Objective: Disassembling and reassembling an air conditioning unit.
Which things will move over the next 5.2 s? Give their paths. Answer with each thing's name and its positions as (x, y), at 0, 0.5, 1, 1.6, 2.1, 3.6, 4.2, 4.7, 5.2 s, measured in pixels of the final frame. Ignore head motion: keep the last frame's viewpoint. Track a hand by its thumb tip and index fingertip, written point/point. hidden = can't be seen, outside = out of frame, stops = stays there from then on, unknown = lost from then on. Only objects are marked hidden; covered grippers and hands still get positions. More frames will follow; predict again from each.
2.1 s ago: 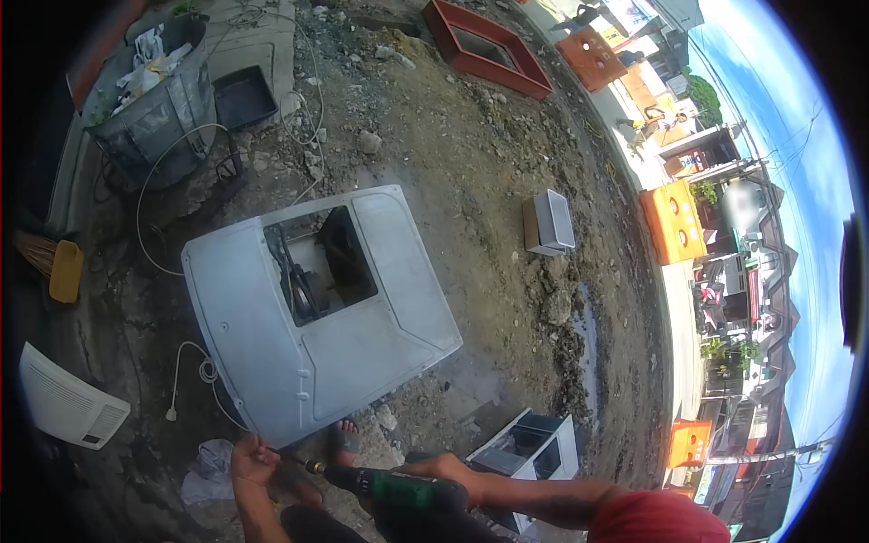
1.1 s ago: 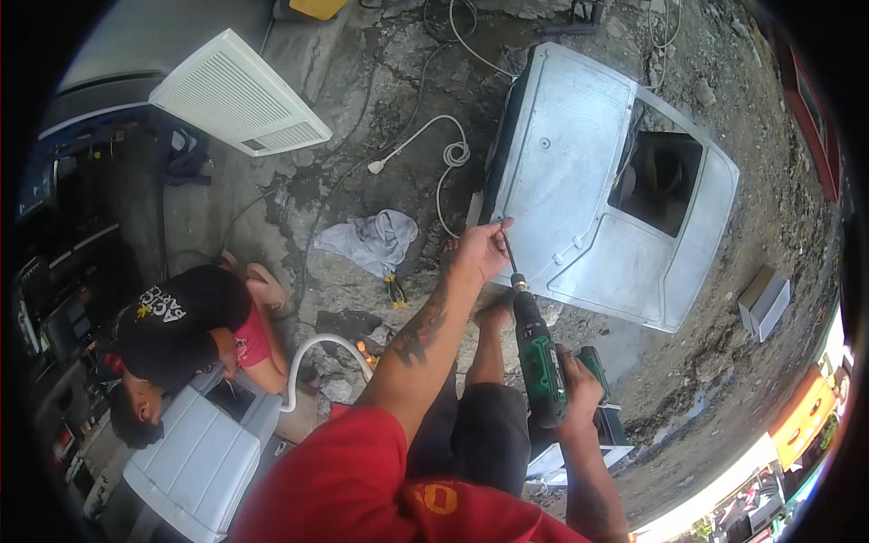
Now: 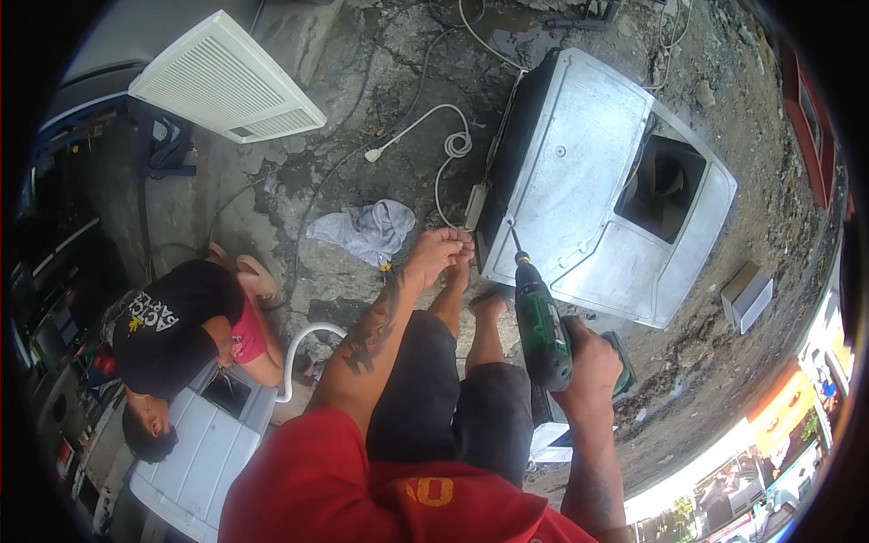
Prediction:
green and black cordless drill: (545, 330) (610, 366) (615, 362) (622, 351) (645, 262) (657, 80) (618, 352) (634, 388) (632, 393)
left hand: (461, 242)/(468, 239) (502, 202)/(512, 201) (538, 141)/(550, 160) (547, 133)/(557, 151) (565, 101)/(578, 112) (556, 220)/(563, 222) (525, 167)/(526, 169) (577, 215)/(579, 218) (575, 235)/(581, 236)
right hand: (554, 346)/(567, 325) (581, 375)/(591, 360) (579, 365)/(592, 364) (585, 356)/(597, 336) (610, 266)/(614, 261) (669, 97)/(678, 76) (606, 357)/(612, 345) (616, 392)/(624, 384) (614, 400)/(619, 394)

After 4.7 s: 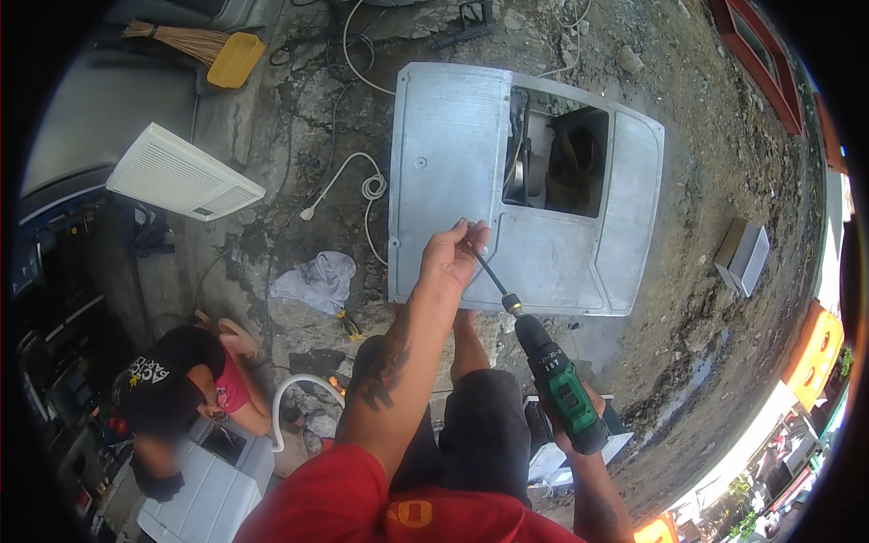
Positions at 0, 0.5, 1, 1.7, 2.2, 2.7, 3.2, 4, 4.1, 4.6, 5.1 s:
green and black cordless drill: (565, 390) (573, 395) (571, 381) (569, 332) (555, 214) (520, 168) (531, 168) (450, 137) (439, 140) (396, 163) (379, 168)
left hand: (461, 219)/(466, 221) (473, 240)/(479, 239) (491, 236)/(496, 236) (503, 228)/(510, 229) (508, 230)/(508, 225) (504, 228)/(508, 217) (503, 227)/(505, 216) (500, 226)/(499, 216) (500, 225)/(500, 216) (495, 226)/(496, 218) (494, 226)/(493, 220)
right hand: (543, 397)/(550, 387) (551, 407)/(555, 400) (555, 394)/(564, 376) (566, 349)/(575, 322) (552, 250)/(564, 228) (531, 209)/(541, 181) (542, 210)/(549, 182) (505, 168)/(508, 157) (499, 169)/(503, 159) (468, 173)/(465, 162) (431, 172)/(428, 160)

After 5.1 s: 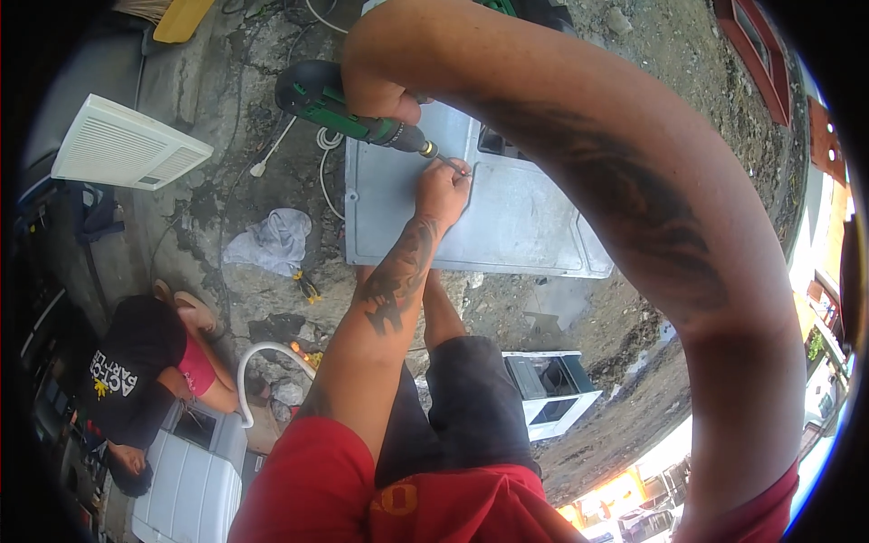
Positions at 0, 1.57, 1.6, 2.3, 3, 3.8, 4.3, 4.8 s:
green and black cordless drill: (333, 103) (381, 113) (396, 112) (583, 209) (555, 166) (465, 268) (339, 246) (164, 152)
left hand: (465, 175)/(465, 169) (460, 177)/(460, 166) (462, 179)/(460, 167) (356, 320)/(350, 309) (355, 426)/(358, 422) (338, 448)/(342, 434) (320, 389)/(323, 379) (225, 370)/(229, 353)
right hand: (401, 106)/(396, 93) (473, 131)/(467, 125) (489, 130)/(484, 126) (581, 236)/(586, 219) (579, 210)/(582, 174) (464, 300)/(484, 285) (304, 266)/(324, 239) (174, 180)/(186, 144)

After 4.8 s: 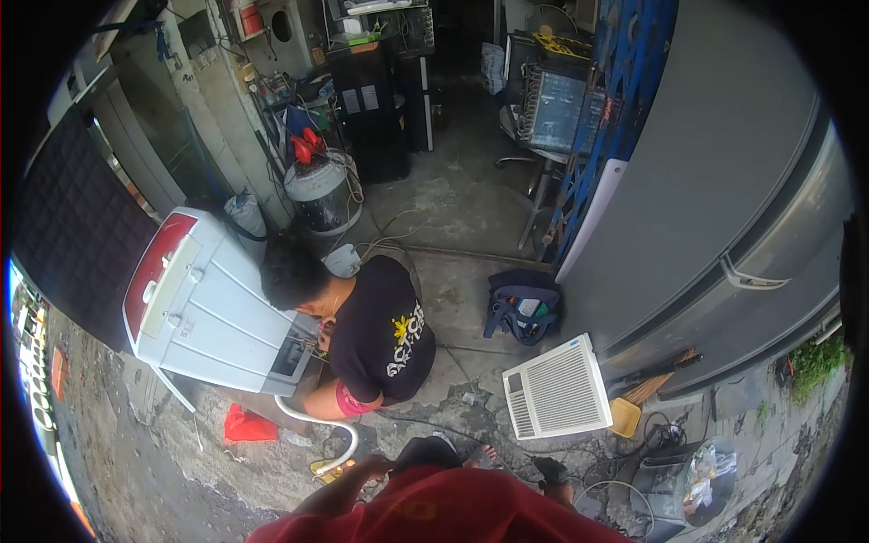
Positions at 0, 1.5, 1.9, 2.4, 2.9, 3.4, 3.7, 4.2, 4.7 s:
left hand: (393, 477)/(395, 468) outside (492, 70)/(496, 65) (526, 38)/(531, 39) stops
right hand: (535, 485)/(549, 485) (545, 267)/(553, 275) (549, 239)/(555, 248) (521, 219)/(524, 229) (486, 210)/(484, 219) (462, 206)/(458, 214) (443, 204)/(436, 211) (447, 203)/(440, 209) (455, 203)/(449, 209)

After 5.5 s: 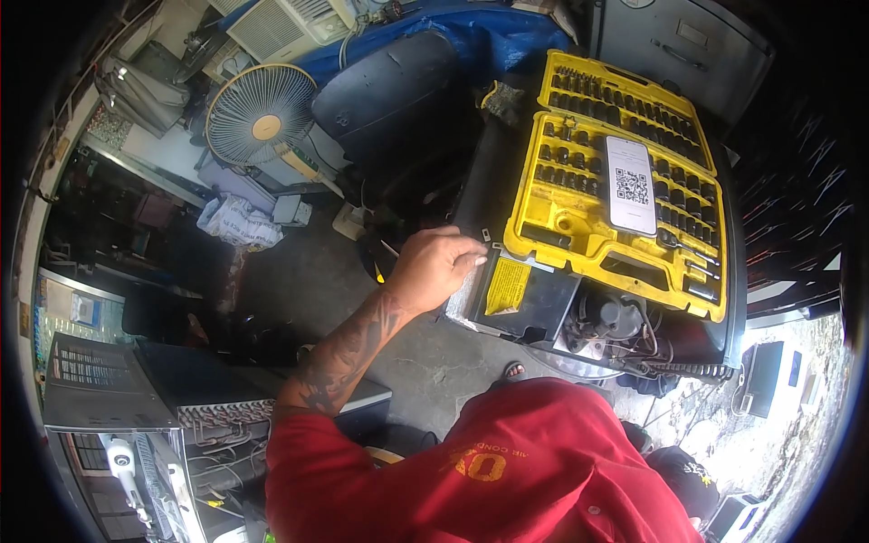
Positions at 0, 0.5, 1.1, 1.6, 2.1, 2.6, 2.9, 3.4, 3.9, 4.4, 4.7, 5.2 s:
green and black cordless drill: hidden hidden (629, 470) (686, 471) (742, 487) (755, 487) (759, 486) (765, 491) (775, 478) (787, 477) (791, 484) (794, 479)
small metal screw: (481, 259) (478, 248) (659, 366) (730, 423) (774, 418) (784, 398) (781, 399) (791, 414) (794, 417) (799, 418) (800, 430) (796, 434)
left hand: (480, 257)/(482, 245) (478, 256)/(484, 244) (471, 337)/(464, 328) (727, 424)/(729, 425) (773, 416)/(776, 418) (783, 398)/(783, 397) (782, 396)/(781, 397) (793, 410)/(790, 413) (796, 413)/(794, 417) (802, 412)/(800, 415) (802, 426)/(800, 428) (796, 432)/(795, 436)
right hand: (620, 431)/(622, 439) (611, 442)/(611, 451) (617, 470)/(617, 474) (676, 477)/(678, 478) (736, 483)/(733, 486) (750, 480)/(749, 483) (757, 477)/(755, 480) (765, 480)/(765, 484) (776, 470)/(775, 473) (787, 471)/(786, 472) (789, 482)/(788, 481) (792, 480)/(794, 476)

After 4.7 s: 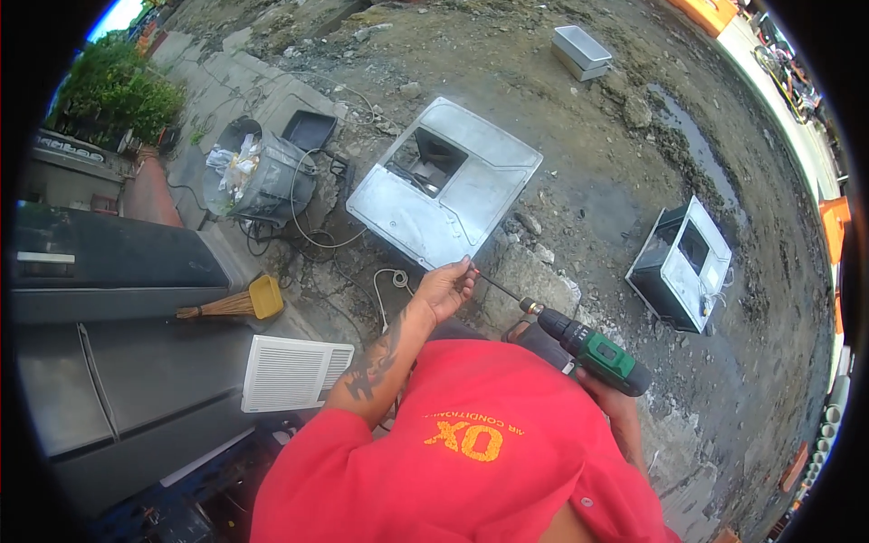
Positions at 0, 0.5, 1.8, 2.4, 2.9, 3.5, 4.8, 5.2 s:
green and black cordless drill: (602, 356) (629, 289) (568, 194) (576, 210) (657, 237) (661, 121) (550, 65) (545, 67)
small metal screw: (474, 269) (532, 219) (493, 169) (501, 167) (568, 169) (573, 76) (529, 144) (529, 140)
left hand: (465, 261)/(469, 268) (527, 217)/(532, 224) (483, 177)/(468, 186) (473, 201)/(479, 202) (496, 236)/(503, 239) (536, 258)/(536, 265) (542, 192)/(534, 174) (538, 183)/(538, 168)
right hand: (575, 379)/(582, 364) (619, 306)/(619, 291) (557, 204)/(561, 199) (568, 217)/(571, 212) (645, 245)/(649, 234) (654, 130)/(653, 124) (564, 72)/(554, 74) (557, 74)/(551, 74)

